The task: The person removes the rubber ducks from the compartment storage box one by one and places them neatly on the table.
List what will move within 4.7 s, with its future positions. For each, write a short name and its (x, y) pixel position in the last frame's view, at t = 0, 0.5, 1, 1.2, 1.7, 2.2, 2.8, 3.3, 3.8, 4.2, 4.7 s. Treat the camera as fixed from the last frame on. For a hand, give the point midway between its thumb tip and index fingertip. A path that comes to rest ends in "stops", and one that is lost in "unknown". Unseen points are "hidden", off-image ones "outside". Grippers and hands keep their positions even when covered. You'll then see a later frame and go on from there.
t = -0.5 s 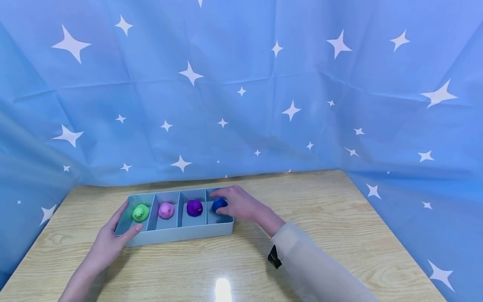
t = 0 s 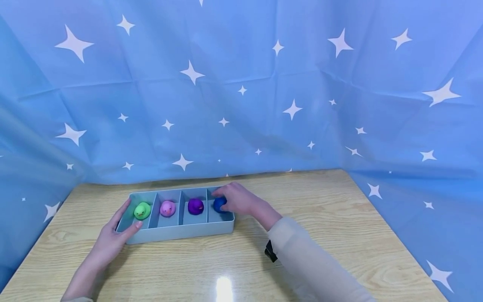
blue rubber duck: (220, 204) (220, 205) (218, 204) (217, 198) (244, 188) (250, 201) stops
right hand: (221, 202) (227, 204) (222, 204) (222, 198) (246, 188) (254, 202) (253, 201) (229, 189) (204, 197) (195, 199) (194, 200)

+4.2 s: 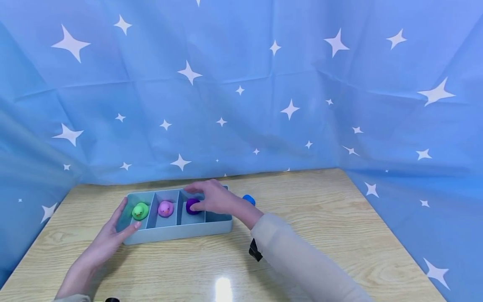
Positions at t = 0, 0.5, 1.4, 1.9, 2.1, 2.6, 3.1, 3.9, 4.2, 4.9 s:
purple rubber duck: (193, 206) (193, 206) (193, 207) (192, 208) (191, 209) (189, 202) (220, 191) (263, 196) (267, 199) (270, 200)
right hand: (193, 199) (192, 200) (197, 205) (198, 208) (195, 209) (193, 203) (223, 192) (268, 197) (272, 200) (275, 202)

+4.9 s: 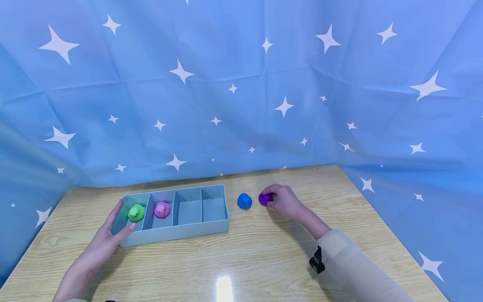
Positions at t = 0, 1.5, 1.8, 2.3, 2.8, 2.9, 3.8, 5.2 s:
pink rubber duck: (162, 210) (162, 210) (162, 210) (162, 210) (160, 209) (161, 209) (159, 215) (171, 195)
right hand: (271, 200) (202, 194) (188, 200) (166, 206) (160, 208) (160, 208) (159, 212) (176, 194)

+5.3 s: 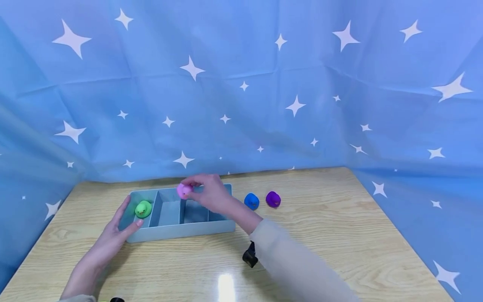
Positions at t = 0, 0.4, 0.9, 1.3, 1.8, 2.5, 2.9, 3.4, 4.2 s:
pink rubber duck: (185, 190) (227, 181) (264, 182) (287, 187) (294, 196) stops
right hand: (189, 190) (231, 182) (271, 184) (294, 188) (301, 196) (301, 195) (302, 195) (302, 193) (251, 180)

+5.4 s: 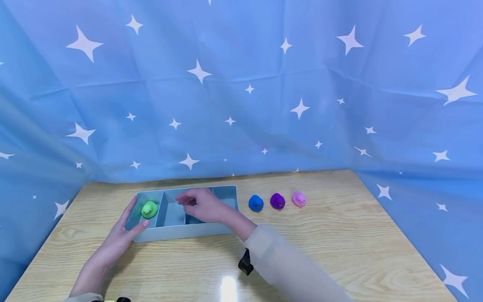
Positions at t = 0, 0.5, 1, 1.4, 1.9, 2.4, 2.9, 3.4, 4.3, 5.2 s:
green rubber duck: (149, 210) (149, 210) (149, 210) (149, 209) (147, 209) (145, 212) (145, 213) (145, 204) (221, 188) (288, 185)
right hand: (186, 204) (171, 205) (149, 208) (147, 210) (147, 210) (148, 212) (147, 213) (145, 203) (224, 188) (293, 186)

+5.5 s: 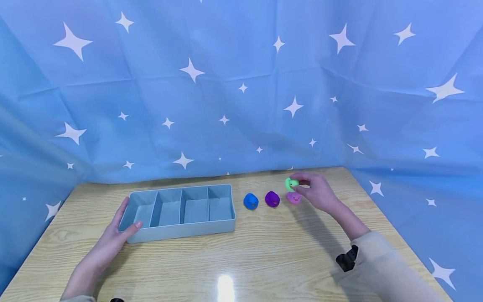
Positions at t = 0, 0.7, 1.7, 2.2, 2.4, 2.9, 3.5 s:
green rubber duck: (291, 184) (300, 189) (302, 192) (305, 192) (308, 193) (308, 195) (310, 197)
right hand: (298, 184) (307, 188) (309, 191) (313, 190) (315, 191) (317, 194) (317, 195)

